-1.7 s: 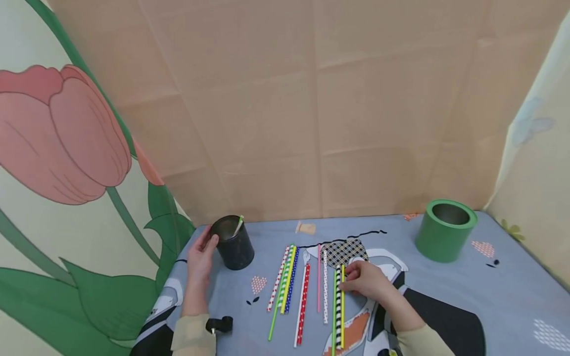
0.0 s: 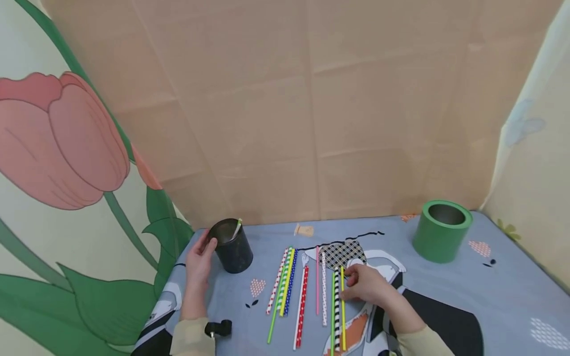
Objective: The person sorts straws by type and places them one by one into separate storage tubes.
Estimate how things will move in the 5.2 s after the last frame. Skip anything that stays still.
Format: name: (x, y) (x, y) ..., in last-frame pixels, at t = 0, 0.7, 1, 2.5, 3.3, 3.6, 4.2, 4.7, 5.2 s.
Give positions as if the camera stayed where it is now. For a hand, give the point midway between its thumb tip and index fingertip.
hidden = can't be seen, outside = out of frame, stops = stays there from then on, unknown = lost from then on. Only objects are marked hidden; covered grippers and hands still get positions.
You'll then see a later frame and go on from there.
plain yellow straw: (343, 309) (346, 309) (348, 308) (355, 306) (356, 303) (357, 300) (350, 282) (324, 263) (293, 251)
right hand: (353, 287) (354, 289) (356, 290) (359, 288) (361, 286) (361, 283) (356, 259) (337, 244) (313, 235)

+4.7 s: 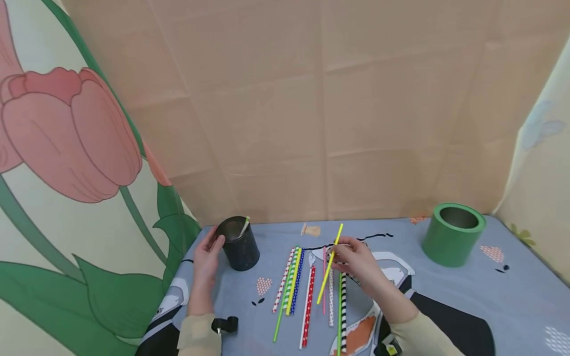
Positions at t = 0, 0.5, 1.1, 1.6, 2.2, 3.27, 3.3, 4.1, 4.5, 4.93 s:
plain yellow straw: (330, 263) (300, 250) (280, 241) (268, 237) (261, 222) (251, 226) (251, 226) (234, 235) stops
right hand: (344, 245) (320, 235) (303, 231) (288, 231) (277, 218) (265, 222) (265, 223) (268, 222) (288, 220) (320, 237)

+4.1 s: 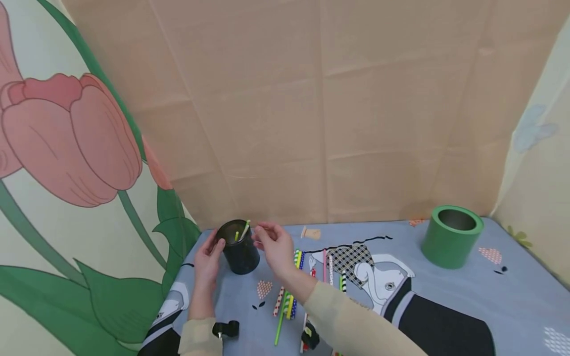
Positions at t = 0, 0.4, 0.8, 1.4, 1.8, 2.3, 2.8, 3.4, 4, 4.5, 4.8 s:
plain green straw: (340, 283) (340, 283) (340, 283) (340, 283) (340, 283) (340, 283) (340, 283) (342, 319) (340, 320) (331, 320) (330, 322)
right hand: (268, 225) (289, 223) (320, 239) (343, 273) (344, 275) (342, 274) (345, 279) (351, 289) (349, 290) (341, 291) (338, 294)

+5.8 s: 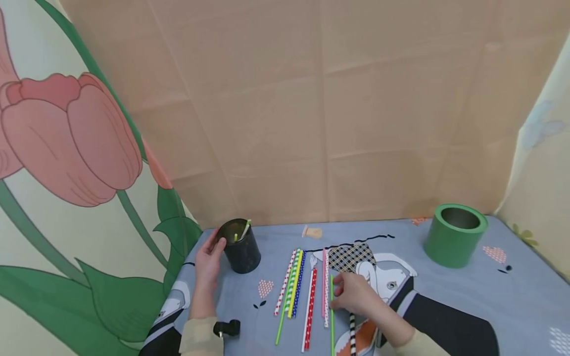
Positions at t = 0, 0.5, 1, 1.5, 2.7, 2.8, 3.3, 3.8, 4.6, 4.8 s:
plain green straw: (332, 318) (332, 318) (332, 318) (331, 318) (333, 317) (333, 316) (335, 311) (336, 304) (331, 275) (327, 268)
right hand: (342, 296) (340, 296) (339, 296) (340, 295) (343, 295) (343, 294) (345, 288) (347, 278) (343, 253) (343, 247)

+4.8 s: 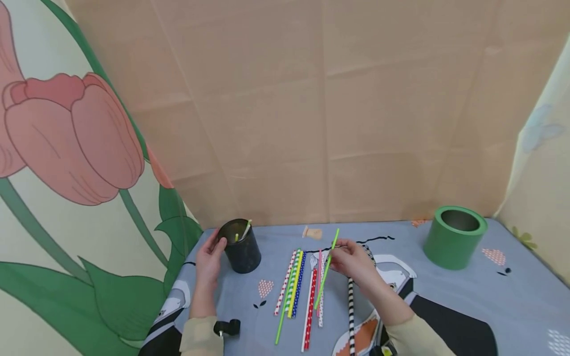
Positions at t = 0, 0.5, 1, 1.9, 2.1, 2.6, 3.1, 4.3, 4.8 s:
plain green straw: (327, 269) (324, 254) (303, 237) (257, 227) (256, 226) (253, 227) (238, 235) stops
right hand: (343, 248) (344, 237) (325, 226) (275, 223) (272, 222) (268, 223) (265, 225) (318, 256) (327, 260)

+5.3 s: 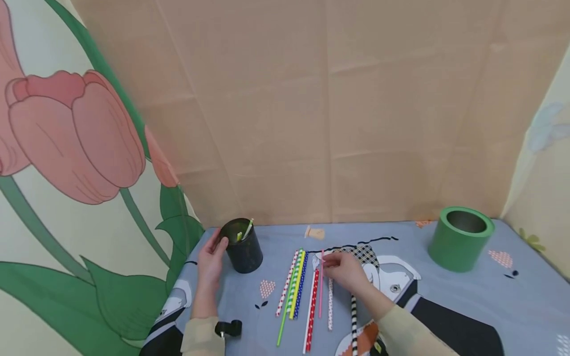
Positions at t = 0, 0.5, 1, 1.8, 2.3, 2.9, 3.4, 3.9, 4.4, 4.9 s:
plain pink straw: (322, 284) (322, 284) (324, 290) (320, 289) (321, 286) (323, 289) (322, 289) (325, 285) (326, 277) (334, 274)
right hand: (335, 266) (332, 265) (333, 265) (331, 273) (329, 275) (328, 278) (330, 273) (329, 272) (330, 267) (331, 265)

